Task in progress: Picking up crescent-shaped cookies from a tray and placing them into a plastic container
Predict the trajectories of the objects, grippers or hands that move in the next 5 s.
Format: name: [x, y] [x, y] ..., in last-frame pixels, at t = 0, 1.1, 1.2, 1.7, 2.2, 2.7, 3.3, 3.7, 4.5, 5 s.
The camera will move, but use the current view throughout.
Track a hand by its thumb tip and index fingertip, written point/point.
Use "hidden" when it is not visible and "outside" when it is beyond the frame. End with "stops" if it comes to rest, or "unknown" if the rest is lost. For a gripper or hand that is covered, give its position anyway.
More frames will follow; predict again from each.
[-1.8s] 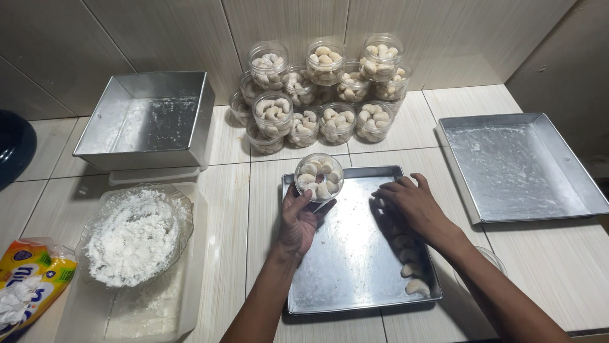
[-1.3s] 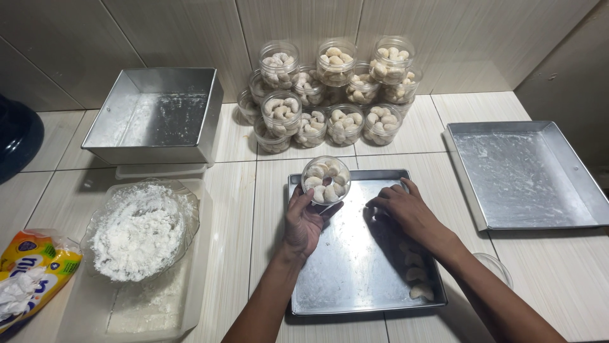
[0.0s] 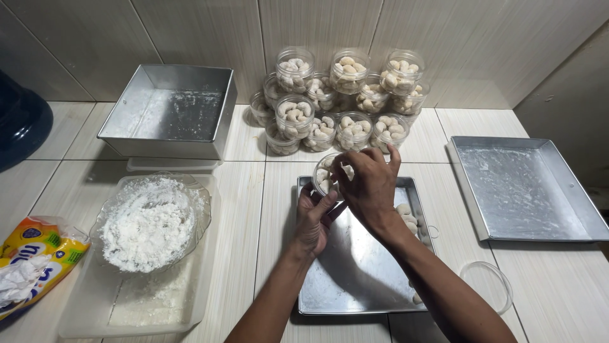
crescent cookie: [403, 210] [403, 210] [403, 210] [403, 210] [387, 211] [384, 193] [352, 173] [339, 171] hidden hidden
left hand: [338, 187]/[324, 176] [316, 183]/[323, 177] [315, 182]/[325, 176] [310, 180]/[324, 175] [322, 184]/[325, 179] [324, 184]/[325, 176] [327, 185]/[323, 179] [332, 187]/[323, 181] [330, 187]/[321, 179] [313, 187]/[325, 179]
right hand: [336, 171]/[338, 165] [377, 258]/[371, 240] [388, 260]/[375, 244] [412, 211]/[405, 208] [395, 213]/[385, 209] [380, 199]/[382, 188] [342, 174]/[342, 165] [336, 170]/[334, 160] [358, 185]/[355, 176] [361, 280]/[363, 276]

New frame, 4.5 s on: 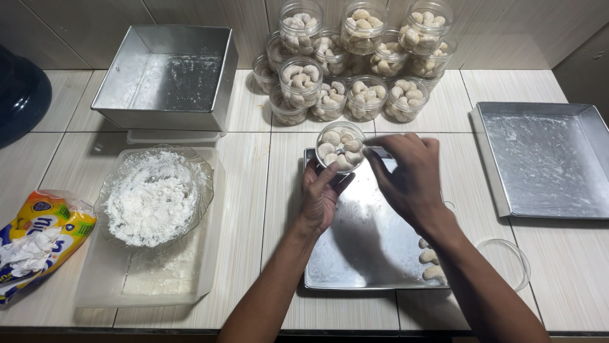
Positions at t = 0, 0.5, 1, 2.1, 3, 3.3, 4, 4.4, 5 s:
crescent cookie: [420, 193] [420, 193] [420, 193] [401, 152] [348, 142] hidden hidden hidden hidden
crescent cookie: [420, 201] [420, 201] [420, 201] [420, 201] [420, 201] [420, 201] [420, 201] [422, 202] [352, 153]
left hand: [337, 158]/[328, 149] [319, 158]/[332, 149] [318, 154]/[336, 150] [333, 161]/[330, 149] [341, 159]/[338, 143] [340, 162]/[337, 149] [317, 155]/[334, 146] [316, 155]/[336, 148] [336, 159]/[341, 147]
right hand: [368, 156]/[365, 146] [368, 254]/[371, 251] [437, 196]/[421, 186] [404, 159]/[404, 147] [340, 135]/[343, 133] [353, 145]/[351, 136] [387, 234]/[380, 220] [431, 211]/[421, 195] [348, 151]/[358, 146]

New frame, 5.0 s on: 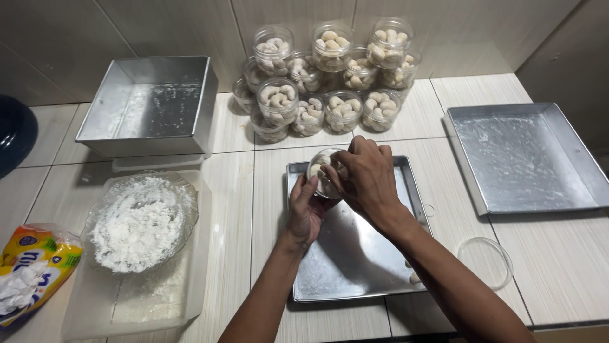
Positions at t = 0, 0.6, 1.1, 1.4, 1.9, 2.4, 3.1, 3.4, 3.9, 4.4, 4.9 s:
crescent cookie: [404, 219] [404, 219] [404, 219] [404, 219] [404, 219] [404, 219] [394, 214] [366, 174] [325, 170] hidden hidden
left hand: [316, 176]/[320, 164] [311, 171]/[318, 169] [310, 172]/[319, 170] [310, 170]/[320, 169] [310, 172]/[320, 170] [305, 177]/[318, 175] [295, 170]/[317, 169] [304, 171]/[323, 172] [305, 170]/[323, 174] [309, 169]/[320, 171] [311, 172]/[313, 167]
right hand: [326, 168]/[335, 163] [342, 170]/[347, 163] [339, 179]/[337, 176] [336, 179]/[337, 176] [337, 178]/[334, 179] [385, 192]/[382, 182] [408, 218]/[399, 209] [367, 178]/[367, 167] [333, 170]/[331, 162] [328, 165]/[333, 160] [321, 164]/[327, 158]

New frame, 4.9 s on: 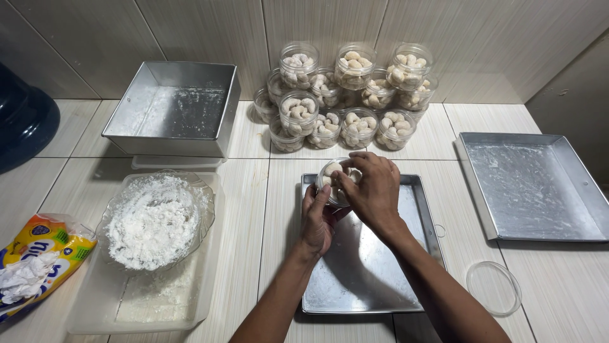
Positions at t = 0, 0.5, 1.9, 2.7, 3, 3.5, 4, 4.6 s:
clear round plastic container: [338, 183] [336, 182] [347, 198] [351, 210] [351, 209] [348, 204] [343, 198] [349, 202]
crescent cookie: hidden hidden [402, 214] [350, 202] hidden hidden hidden hidden
crescent cookie: [422, 253] [422, 253] [422, 253] [422, 253] [422, 253] [422, 253] [422, 253] [417, 236]
left hand: [328, 182]/[329, 178] [330, 182]/[330, 176] [325, 179]/[349, 188] [321, 181]/[360, 201] [322, 183]/[357, 197] [324, 180]/[355, 195] [317, 182]/[344, 190] [327, 184]/[350, 196]
right hand: [337, 175]/[343, 170] [334, 172]/[344, 171] [409, 223]/[402, 211] [348, 202]/[346, 196] [356, 210]/[347, 201] [379, 204]/[376, 194] [433, 262]/[418, 257] [424, 244]/[416, 234]

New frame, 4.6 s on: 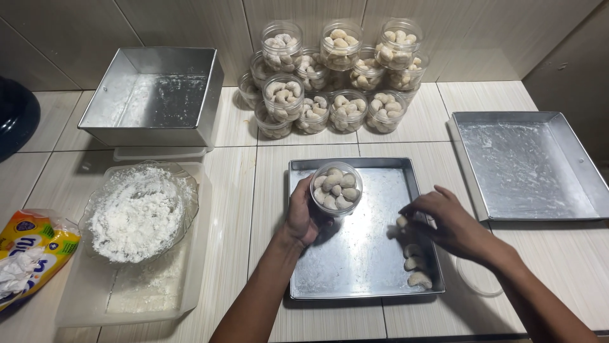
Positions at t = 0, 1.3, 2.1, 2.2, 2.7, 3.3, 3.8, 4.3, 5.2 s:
clear round plastic container: [336, 189] [342, 210] [341, 194] [340, 193] [332, 190] [334, 202] [334, 205] [332, 186] [329, 188]
crescent cookie: [402, 222] [339, 201] hidden hidden hidden hidden hidden hidden hidden
crescent cookie: [413, 251] [413, 251] [413, 251] [413, 251] [405, 256] [334, 200] [328, 201] hidden hidden
left hand: [313, 171]/[338, 183] [328, 183]/[340, 203] [319, 185]/[351, 181] [317, 178]/[350, 179] [305, 169]/[337, 186] [312, 173]/[356, 190] [313, 174]/[353, 196] [303, 169]/[335, 180] [303, 176]/[342, 175]
right hand: [413, 229]/[405, 219] [341, 195]/[337, 193] [414, 233]/[405, 229] [418, 245]/[409, 239] [410, 260]/[407, 259] [336, 204]/[339, 202] [329, 203]/[331, 204] [400, 239]/[396, 236] [409, 273]/[414, 269]

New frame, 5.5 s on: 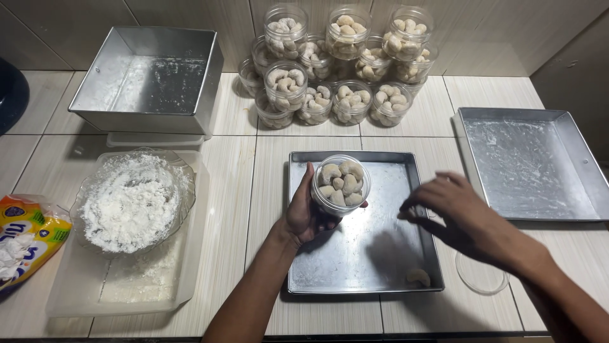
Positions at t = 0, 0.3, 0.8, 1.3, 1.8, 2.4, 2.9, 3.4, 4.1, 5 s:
clear round plastic container: [341, 185] [340, 193] [338, 193] [339, 191] [330, 173] [327, 171] [327, 168] [327, 167] [325, 168] [322, 167]
crescent cookie: [404, 214] [347, 191] [336, 187] hidden hidden hidden hidden hidden hidden hidden
crescent cookie: [418, 277] [418, 277] [418, 277] [418, 277] [418, 277] [413, 275] [366, 169] [342, 154] stops
left hand: [310, 161]/[359, 180] [314, 165]/[361, 181] [313, 163]/[349, 193] [315, 158]/[353, 188] [303, 165]/[346, 163] [295, 161]/[331, 155] [296, 163]/[316, 148] [300, 165]/[311, 147] [295, 161]/[315, 148] [293, 162]/[318, 150]
right hand: [408, 224]/[403, 217] [366, 189]/[348, 194] [347, 198]/[344, 195] [347, 191]/[341, 185] [419, 267]/[421, 276] [410, 283]/[409, 288] [367, 179]/[362, 165] [350, 155]/[346, 139] [350, 160]/[343, 146] [350, 157]/[344, 146]

